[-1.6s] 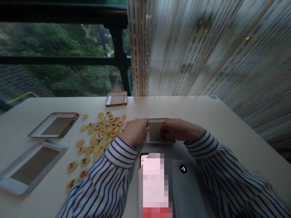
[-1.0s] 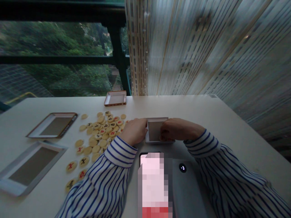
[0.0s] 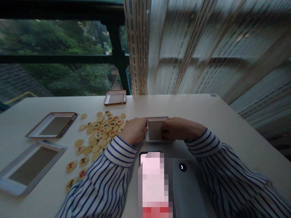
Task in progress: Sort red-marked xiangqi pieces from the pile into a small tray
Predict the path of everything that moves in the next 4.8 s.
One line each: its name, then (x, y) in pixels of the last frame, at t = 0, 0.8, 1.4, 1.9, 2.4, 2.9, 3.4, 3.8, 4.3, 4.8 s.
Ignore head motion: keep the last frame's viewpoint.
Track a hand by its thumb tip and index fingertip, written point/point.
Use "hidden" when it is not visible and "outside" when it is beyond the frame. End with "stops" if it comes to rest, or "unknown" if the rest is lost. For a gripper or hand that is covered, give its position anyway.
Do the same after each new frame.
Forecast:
left hand: (147, 128)/(146, 127) (147, 128)/(146, 128) (147, 128)/(146, 128) (147, 128)/(146, 128) (147, 126)/(144, 124) (137, 106)/(134, 106) (108, 119)/(108, 115) (94, 142)/(97, 136) (107, 163)/(108, 160) (112, 167)/(112, 163)

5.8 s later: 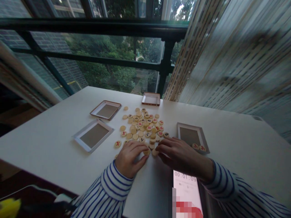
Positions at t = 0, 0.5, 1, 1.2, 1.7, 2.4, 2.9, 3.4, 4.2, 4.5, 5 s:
round wooden xiangqi piece with red character: (147, 152) (145, 148) (145, 147) (146, 149) (149, 152) (151, 152) (150, 145) (159, 134) (182, 121) (193, 117) (196, 116)
left hand: (146, 155)/(149, 150) (144, 152)/(146, 146) (145, 148)/(146, 145) (146, 148)/(146, 146) (148, 151)/(147, 149) (152, 155)/(150, 151) (150, 145)/(147, 142) (162, 136)/(158, 132) (188, 120)/(183, 118) (197, 117)/(193, 115) (203, 115)/(198, 114)
right hand: (161, 155)/(158, 154) (160, 154)/(156, 152) (160, 154)/(155, 151) (159, 155)/(154, 151) (157, 158)/(152, 153) (157, 156)/(156, 157) (167, 144)/(164, 146) (178, 135)/(174, 136) (196, 123)/(191, 122) (203, 118)/(197, 117) (207, 116)/(200, 114)

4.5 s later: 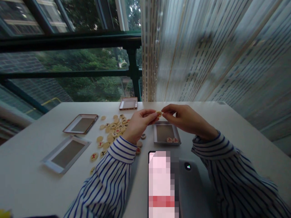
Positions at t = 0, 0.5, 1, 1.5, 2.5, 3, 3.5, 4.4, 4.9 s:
left hand: (159, 114)/(157, 113) (164, 111)/(162, 111) (164, 114)/(164, 112) (163, 112)/(161, 110) (163, 116)/(163, 110) (163, 113)/(161, 109) stops
right hand: (163, 114)/(161, 114) (167, 111)/(164, 111) (165, 113)/(163, 112) (164, 110)/(163, 110) (165, 111)/(163, 111) (165, 110)/(163, 109) (165, 112)/(161, 107) (162, 114)/(161, 110) (164, 114)/(161, 110)

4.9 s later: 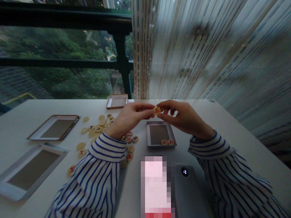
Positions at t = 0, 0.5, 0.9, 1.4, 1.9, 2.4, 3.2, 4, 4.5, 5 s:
round wooden xiangqi piece with red character: (157, 111) (157, 115) (156, 120) (158, 126) (159, 133) (158, 137) (158, 139) (157, 142) stops
left hand: (156, 111)/(156, 108) (156, 114)/(156, 113) (156, 119)/(158, 119) (149, 120)/(151, 122) (148, 124)/(148, 120) (148, 127)/(149, 123) stops
right hand: (159, 115)/(156, 109) (158, 119)/(156, 113) (158, 122)/(156, 118) (160, 129)/(159, 127) (162, 136)/(159, 137) (160, 140)/(160, 143) (160, 141)/(159, 144) stops

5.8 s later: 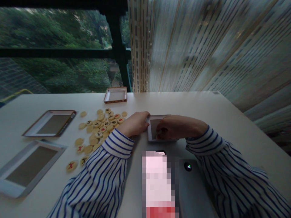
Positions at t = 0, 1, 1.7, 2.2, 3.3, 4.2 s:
left hand: (148, 123)/(150, 118) (145, 110)/(146, 104) (140, 99)/(141, 98) (107, 134)/(109, 130) (120, 147)/(119, 144) (105, 142)/(107, 138)
right hand: (163, 136)/(162, 138) (165, 112)/(165, 115) (159, 109)/(156, 110) (147, 122)/(146, 123) (127, 141)/(129, 141) (120, 139)/(121, 140)

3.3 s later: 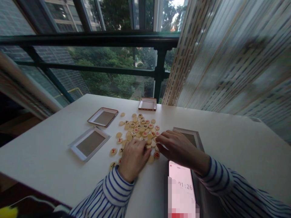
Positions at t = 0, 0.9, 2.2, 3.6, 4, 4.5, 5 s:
round wooden xiangqi piece with black character: (151, 159) (151, 159) (146, 152) (142, 164) stops
left hand: (150, 149)/(149, 146) (143, 140)/(142, 138) (134, 134)/(137, 137) (133, 134)/(134, 133) (133, 135)/(135, 133) (135, 135)/(136, 133) (142, 142)/(142, 134)
right hand: (159, 144)/(159, 145) (154, 141)/(153, 143) (146, 157)/(145, 151) (150, 147)/(150, 145) (150, 146)/(150, 146) (147, 140)/(146, 139) (147, 136)/(144, 137)

